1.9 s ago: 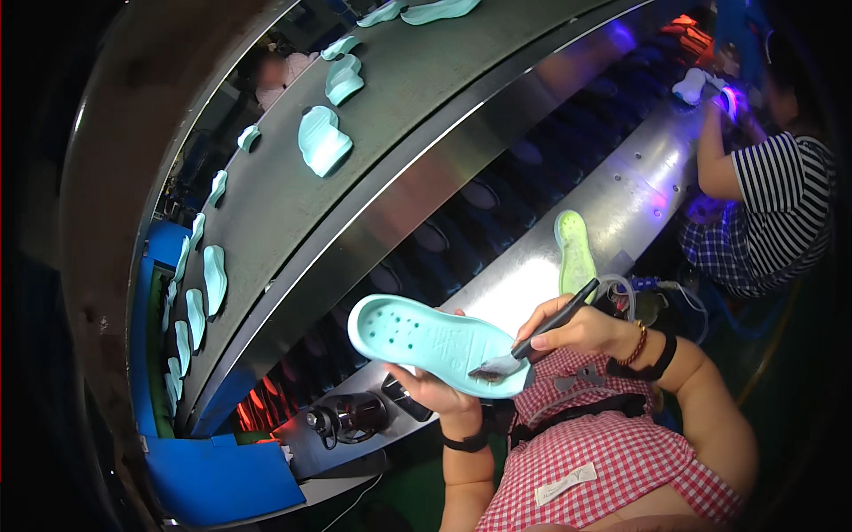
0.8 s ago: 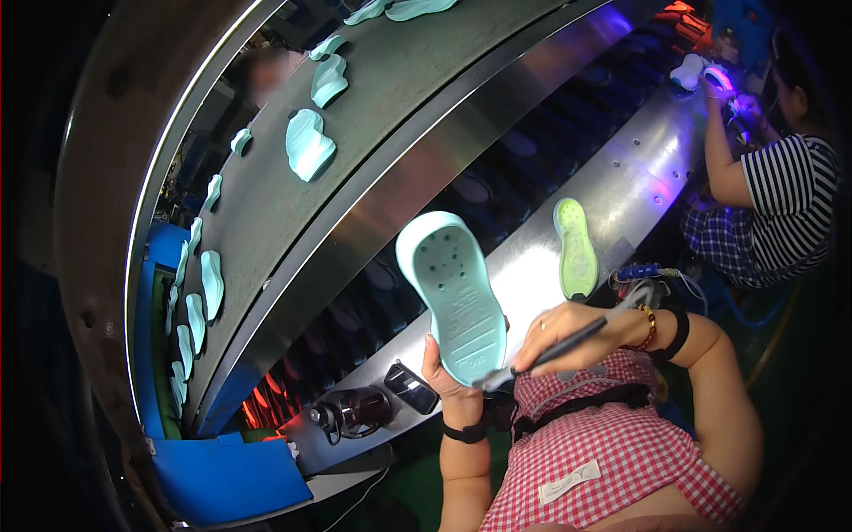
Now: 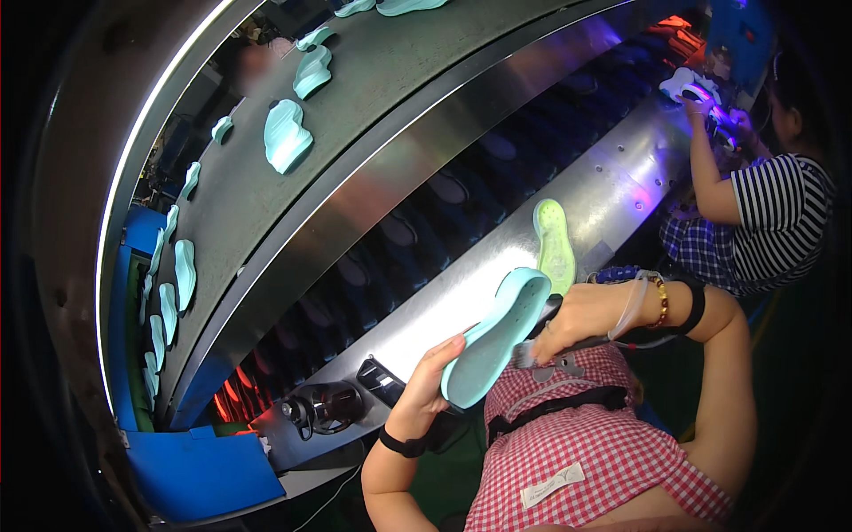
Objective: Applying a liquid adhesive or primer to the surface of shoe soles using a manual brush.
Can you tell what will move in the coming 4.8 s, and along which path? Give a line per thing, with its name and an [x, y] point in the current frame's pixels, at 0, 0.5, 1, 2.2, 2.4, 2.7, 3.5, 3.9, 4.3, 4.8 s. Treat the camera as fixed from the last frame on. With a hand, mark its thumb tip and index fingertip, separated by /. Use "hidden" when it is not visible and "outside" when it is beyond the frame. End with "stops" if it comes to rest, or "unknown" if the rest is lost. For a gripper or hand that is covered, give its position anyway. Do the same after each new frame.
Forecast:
light blue shoe sole: [495, 338] [492, 311] [415, 313] [215, 220] stops
light blue shoe sole: [286, 136] [286, 136] [286, 136] [301, 266] [419, 385] [483, 329] [468, 333] [482, 331] [440, 327] [424, 331]
black glue brush with feed tube: [539, 330] [525, 306] [564, 299] [570, 269] [569, 270] [536, 295] [526, 346] [525, 321] [522, 327] [529, 314]
left hand: [461, 339]/[483, 330] [455, 329]/[488, 316] [375, 356]/[398, 314] [314, 344]/[315, 314] [382, 387]/[436, 354] [424, 340]/[469, 303] [418, 336]/[451, 305] [420, 335]/[454, 298] [387, 351]/[423, 301] [363, 368]/[390, 302]
right hand: [570, 355]/[544, 359] [532, 320]/[516, 315] [566, 300]/[549, 296] [579, 265]/[566, 260] [575, 272]/[564, 259] [538, 303]/[528, 291] [527, 359]/[516, 350] [511, 353]/[498, 345] [521, 345]/[506, 333] [534, 346]/[519, 334]

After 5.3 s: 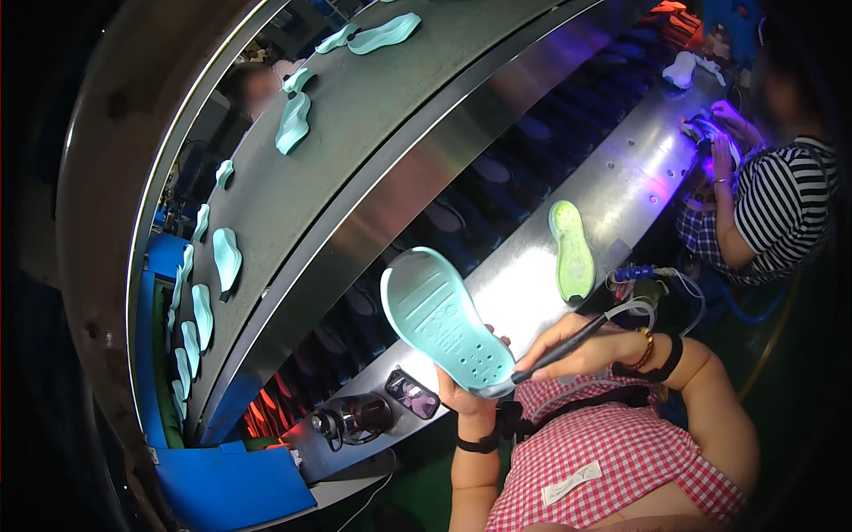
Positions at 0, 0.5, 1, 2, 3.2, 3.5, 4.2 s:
light blue shoe sole: [447, 323] [533, 333] [503, 350] [463, 340] [467, 298] [453, 303] [450, 295]
black glue brush with feed tube: [549, 356] [559, 366] [576, 337] [549, 368] [549, 309] [540, 325] [540, 329]
left hand: [426, 365]/[455, 320] [490, 346]/[513, 331] [459, 378]/[478, 349] [409, 362]/[453, 309] [436, 343]/[465, 296] [431, 346]/[455, 303] [435, 346]/[430, 302]
right hand: [537, 371]/[521, 363] [564, 378]/[544, 378] [581, 354]/[560, 349] [539, 378]/[523, 369] [552, 314]/[540, 308] [537, 346]/[524, 336] [539, 352]/[523, 343]

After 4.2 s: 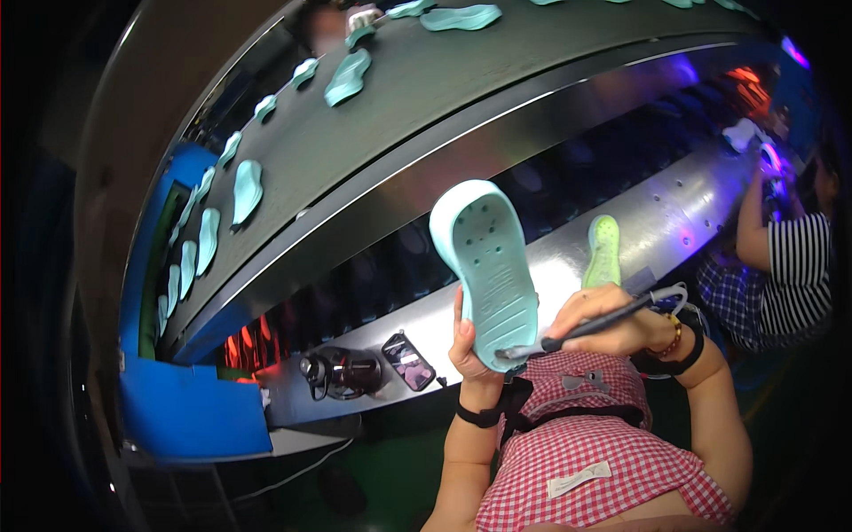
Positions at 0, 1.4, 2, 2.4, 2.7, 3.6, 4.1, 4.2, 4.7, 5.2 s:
light blue shoe sole: [490, 275] [549, 308] [439, 361] [304, 206] [288, 156] stops
light blue shoe sole: [347, 77] [347, 77] [347, 77] [347, 77] [347, 77] [426, 57] [462, 51] [426, 46] [417, 208] [385, 359]
light blue shoe sole: [461, 17] [461, 17] [461, 17] [461, 17] [461, 17] [470, 32] [476, 42] [477, 44] [469, 43] [469, 43]
black glue brush with feed tube: [575, 331] [596, 269] [628, 263] [631, 268] [624, 274] [608, 259] [607, 276] [614, 276] [616, 262] [603, 261]
left hand: [463, 324]/[466, 278] [524, 319]/[550, 303] [416, 377]/[441, 358] [281, 243]/[308, 203] [252, 199]/[295, 185] [341, 111]/[322, 99] [456, 64]/[440, 46] [447, 71]/[420, 65] [407, 279]/[417, 253] [339, 363]/[386, 342]
right hand: [568, 354]/[556, 341] [590, 280]/[578, 273] [636, 260]/[625, 252] [638, 266]/[630, 260] [630, 273]/[622, 269] [611, 262]/[602, 258] [611, 277]/[601, 272] [617, 277]/[607, 272] [614, 266]/[611, 256] [604, 262]/[597, 254]

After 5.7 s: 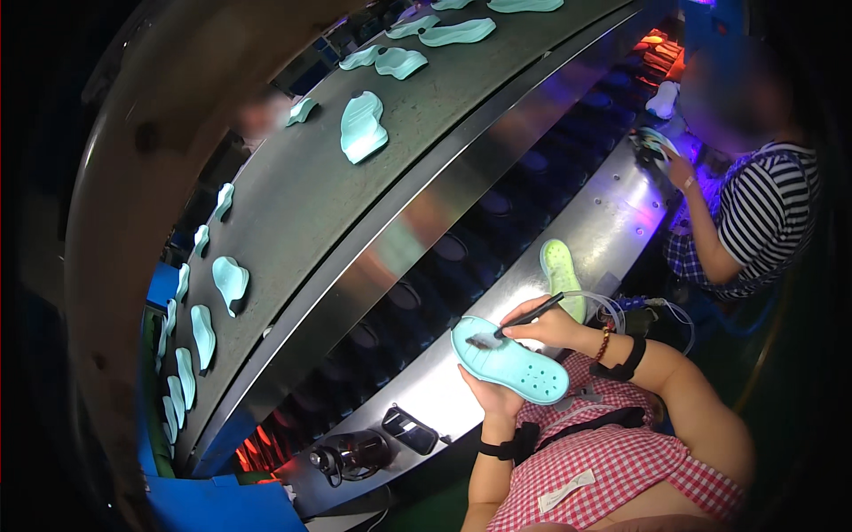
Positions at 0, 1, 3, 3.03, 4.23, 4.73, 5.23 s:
light blue shoe sole: [510, 360] [457, 373] [508, 367] [508, 366] [473, 365] [472, 362] [467, 336]
black glue brush with feed tube: [516, 322] [539, 369] [572, 339] [571, 338] [571, 369] [567, 346] [571, 367]
left hand: [460, 364]/[492, 333] [412, 389]/[449, 341] [454, 395]/[485, 382] [452, 397]/[480, 381] [406, 392]/[439, 335] [407, 391]/[441, 336] [446, 377]/[466, 333]
right hand: [507, 336]/[502, 327] [527, 388]/[512, 381] [574, 352]/[554, 347] [575, 357]/[555, 351] [568, 382]/[553, 374] [565, 359]/[550, 355] [565, 379]/[549, 372]

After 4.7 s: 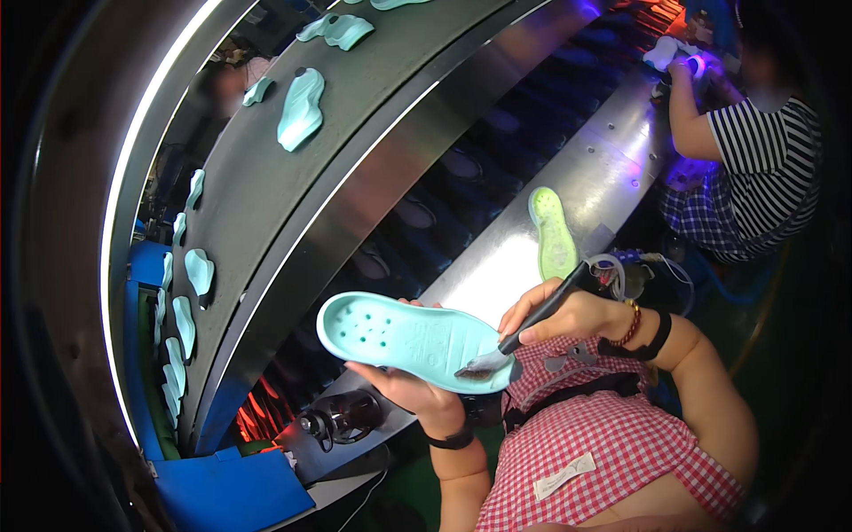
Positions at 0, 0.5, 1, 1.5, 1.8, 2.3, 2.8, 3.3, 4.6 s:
light blue shoe sole: [415, 342] [413, 313] [467, 286] [524, 324] [506, 312] [482, 309] [209, 231] [224, 217] [224, 217]
black glue brush with feed tube: [527, 323] [529, 349] [549, 348] [573, 326] [562, 302] [565, 285] [629, 202] [575, 220] [561, 232]
left hand: [353, 371]/[385, 312] [396, 355]/[416, 307] [419, 323]/[452, 294] [482, 326]/[506, 324] [472, 326]/[502, 314] [450, 333]/[476, 315] [208, 286]/[227, 253] [303, 183]/[286, 177] [300, 180]/[288, 171]
right hand: [523, 338]/[508, 333] [521, 362]/[503, 354] [554, 375]/[535, 373] [588, 339]/[563, 344] [568, 323]/[548, 320] [571, 294]/[555, 288] [622, 201]/[611, 194] [579, 217]/[573, 221] [625, 281]/[642, 260]

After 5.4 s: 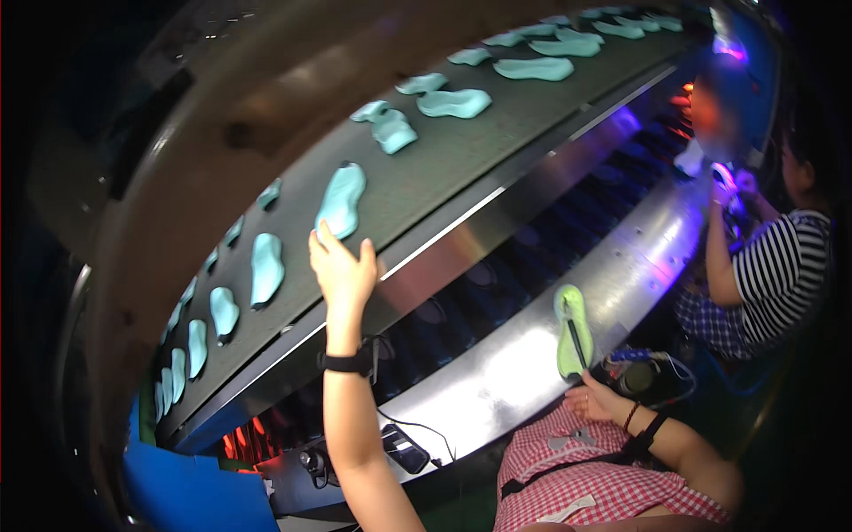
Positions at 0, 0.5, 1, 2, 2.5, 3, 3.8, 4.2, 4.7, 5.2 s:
light blue shoe sole: [341, 201] [339, 254] [420, 413] [477, 398] [500, 394] [469, 394] [448, 392] [438, 392] [441, 387] [464, 353]
black glue brush with feed tube: [574, 336] [582, 337] [586, 329] [577, 332] [516, 352] [529, 405] [527, 399] [544, 398] [549, 400] [542, 398]
left hand: [364, 243]/[318, 221] [339, 286]/[325, 282] [412, 445]/[438, 423] [430, 398]/[471, 382] [450, 392]/[491, 365] [420, 398]/[450, 370] [399, 412]/[429, 368] [382, 413]/[409, 363] [378, 407]/[410, 355] [439, 388]/[475, 361]
right hand: [586, 370]/[568, 396] [608, 366]/[597, 375] [604, 331]/[596, 332] [573, 340]/[568, 330] [515, 359]/[509, 352] [532, 418]/[521, 412] [529, 416]/[514, 408] [540, 418]/[523, 410] [539, 413]/[524, 407] [536, 410]/[521, 404]

